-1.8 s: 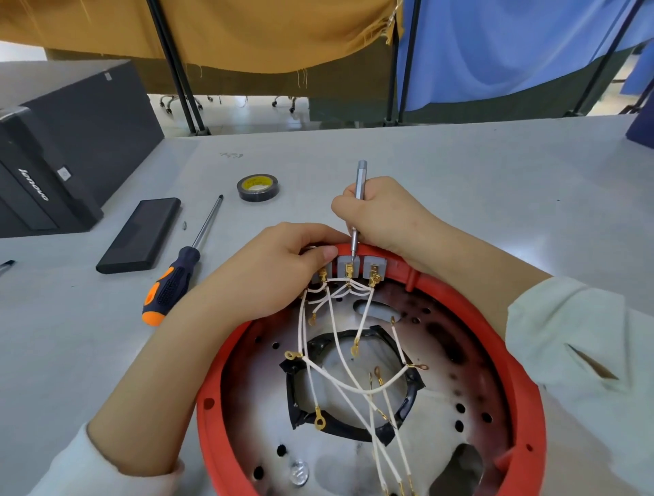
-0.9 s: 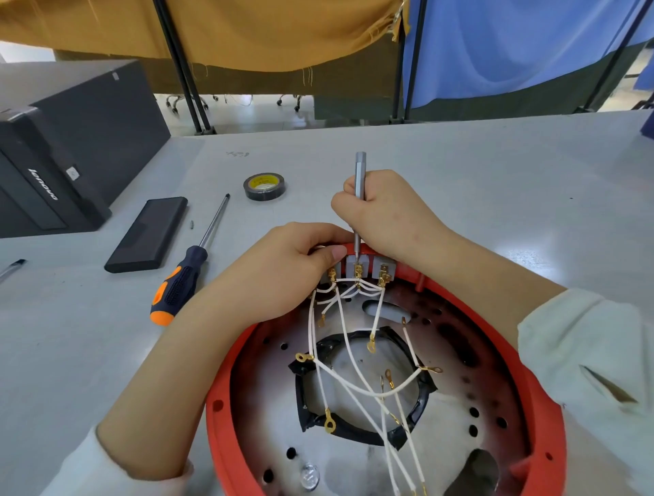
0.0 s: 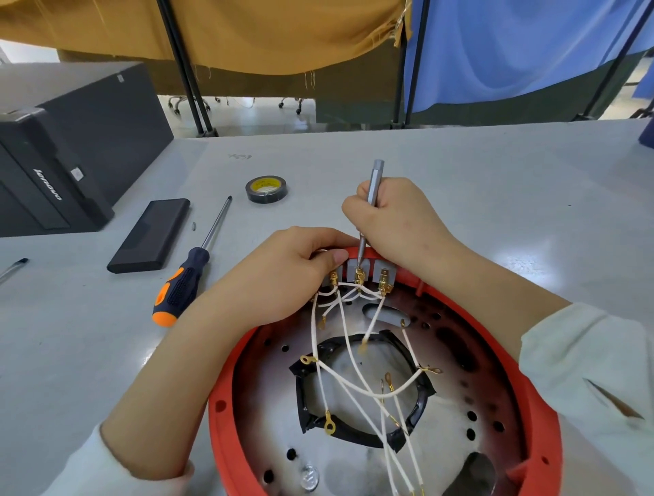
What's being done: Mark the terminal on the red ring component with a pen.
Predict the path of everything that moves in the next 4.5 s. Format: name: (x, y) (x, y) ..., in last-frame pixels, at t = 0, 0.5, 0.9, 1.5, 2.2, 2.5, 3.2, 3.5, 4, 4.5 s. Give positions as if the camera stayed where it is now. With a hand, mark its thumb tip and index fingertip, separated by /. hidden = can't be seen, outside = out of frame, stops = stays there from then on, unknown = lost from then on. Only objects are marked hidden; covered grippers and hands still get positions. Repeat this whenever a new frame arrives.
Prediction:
silver pen-shaped tool: (370, 210) (379, 202) (372, 205) (374, 217) (368, 230) (370, 211) (368, 213) (368, 215) (355, 208) (356, 211)
left hand: (343, 247)/(369, 244) (335, 242)/(349, 244) (334, 237)/(336, 261) (335, 234)/(333, 260) (334, 234)/(337, 259) (336, 235)/(331, 262) (335, 235)/(332, 259) (336, 233)/(336, 261) (336, 235)/(334, 263) (337, 236)/(342, 265)
right hand: (350, 198)/(378, 215) (351, 178)/(382, 211) (320, 195)/(362, 221) (342, 213)/(376, 228) (334, 218)/(373, 235) (344, 212)/(374, 218) (341, 210)/(373, 222) (338, 210)/(373, 224) (331, 204)/(360, 212) (336, 208)/(361, 215)

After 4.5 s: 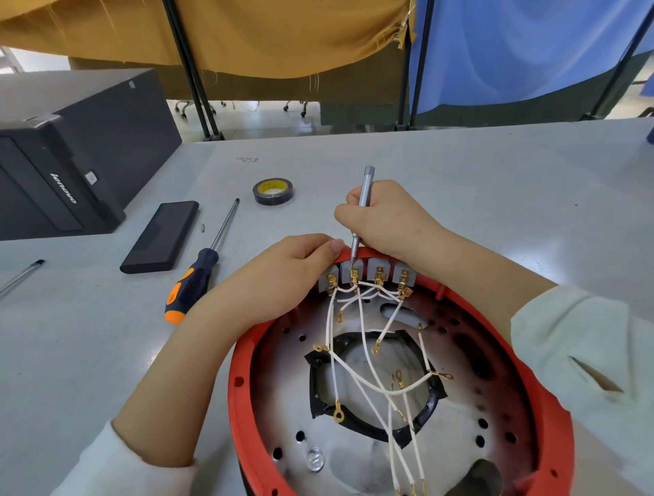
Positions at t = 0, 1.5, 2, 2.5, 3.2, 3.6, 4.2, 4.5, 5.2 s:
silver pen-shaped tool: (362, 212) (391, 219) (382, 233) (384, 217) (396, 223) (393, 222) (393, 220) (394, 219) (389, 222)
left hand: (343, 236)/(348, 264) (344, 239)/(356, 261) stops
right hand: (342, 209)/(367, 216) (361, 205)/(391, 227) (348, 219)/(387, 237) (348, 208)/(381, 230) (365, 212)/(397, 232) (361, 210)/(396, 232) (367, 213)/(392, 231) (370, 209)/(397, 229) (360, 207)/(389, 227)

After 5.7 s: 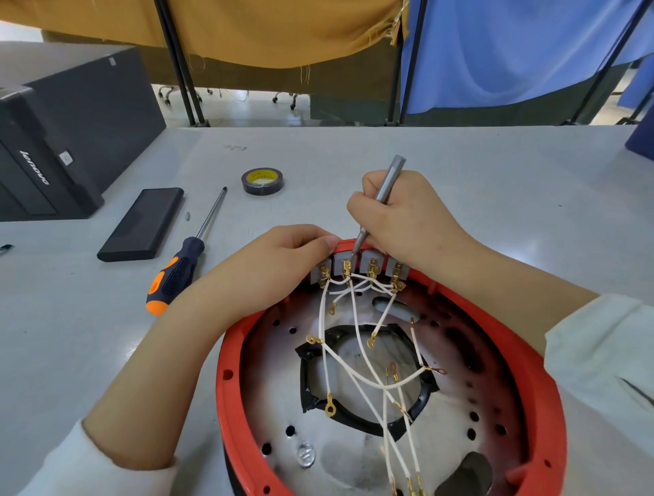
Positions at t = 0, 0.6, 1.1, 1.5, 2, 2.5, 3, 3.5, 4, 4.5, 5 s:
silver pen-shaped tool: (377, 205) (362, 202) (380, 205) (377, 205) (377, 205) (378, 206) (369, 212) (374, 206) (374, 191) (366, 191) (355, 203)
right hand: (355, 201)/(384, 209) (341, 199)/(370, 203) (356, 201)/(387, 214) (354, 205)/(384, 213) (356, 203)/(386, 209) (355, 200)/(384, 214) (341, 205)/(374, 222) (347, 203)/(379, 217) (328, 177)/(356, 210) (326, 167)/(343, 210) (323, 173)/(341, 220)

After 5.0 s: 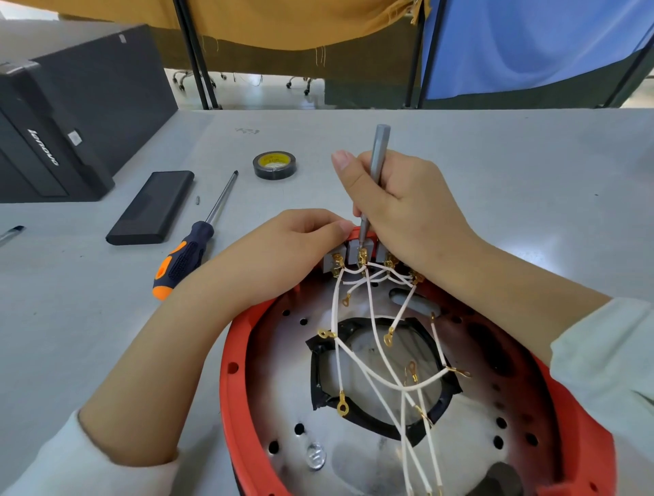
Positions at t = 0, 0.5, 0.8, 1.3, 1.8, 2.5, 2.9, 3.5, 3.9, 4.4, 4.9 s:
silver pen-shaped tool: (373, 185) (372, 184) (373, 183) (375, 182) (371, 182) (383, 175) (394, 174) (386, 181) (381, 200) (376, 209) (363, 195)
round appliance base with red ring and white wires: (407, 389) (407, 388) (407, 388) (407, 388) (408, 388) (405, 387) (406, 389) (408, 409) stops
left hand: (354, 219)/(366, 238) (352, 221)/(366, 239) (352, 221)/(366, 239) (353, 219)/(366, 242) (353, 219)/(364, 239) (352, 217)/(365, 241) (347, 225)/(353, 249) (352, 220)/(357, 257) (352, 219)/(370, 248) (352, 218)/(365, 253) (348, 222)/(368, 247)
right hand: (339, 151)/(357, 204) (345, 148)/(356, 202) (350, 146)/(357, 203) (354, 143)/(358, 202) (350, 145)/(358, 204) (357, 139)/(361, 197) (369, 136)/(371, 189) (341, 165)/(372, 201) (341, 190)/(377, 219) (335, 194)/(376, 221) (337, 195)/(368, 207)

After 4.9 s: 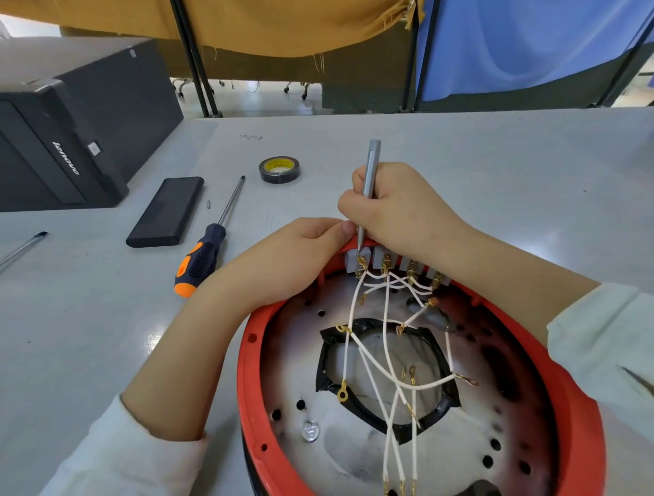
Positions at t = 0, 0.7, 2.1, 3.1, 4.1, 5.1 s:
silver pen-shaped tool: (367, 195) (378, 196) (365, 195) (383, 197) (376, 196) (358, 195)
left hand: (354, 220)/(372, 243) (356, 219)/(370, 248) (351, 220)/(364, 247) (354, 220)/(350, 248) (356, 219)/(372, 244) (349, 222)/(362, 248)
right hand: (342, 196)/(372, 206) (345, 188)/(380, 212) (341, 197)/(367, 209) (356, 205)/(382, 212) (346, 195)/(379, 210) (333, 192)/(366, 210)

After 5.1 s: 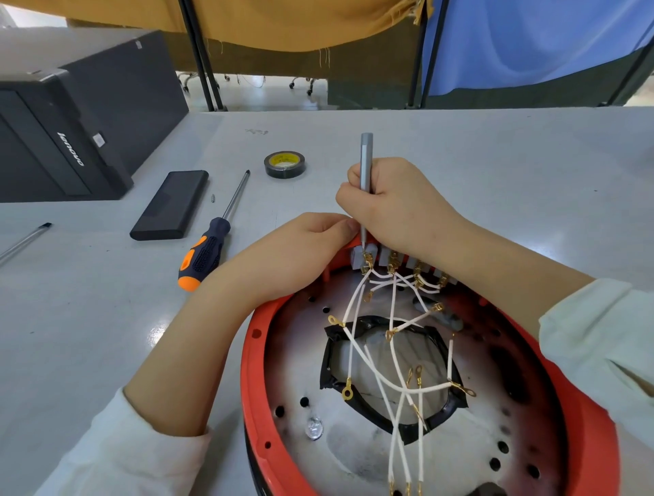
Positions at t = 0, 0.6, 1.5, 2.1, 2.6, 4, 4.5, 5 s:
silver pen-shaped tool: (366, 190) (365, 192) (407, 197) (384, 191) (392, 183) (380, 189) (362, 193) (400, 171)
right hand: (340, 187)/(373, 205) (341, 190)/(371, 204) (371, 198)/(402, 212) (352, 201)/(378, 210) (360, 178)/(385, 199) (347, 165)/(385, 199) (338, 180)/(368, 202) (354, 163)/(392, 191)

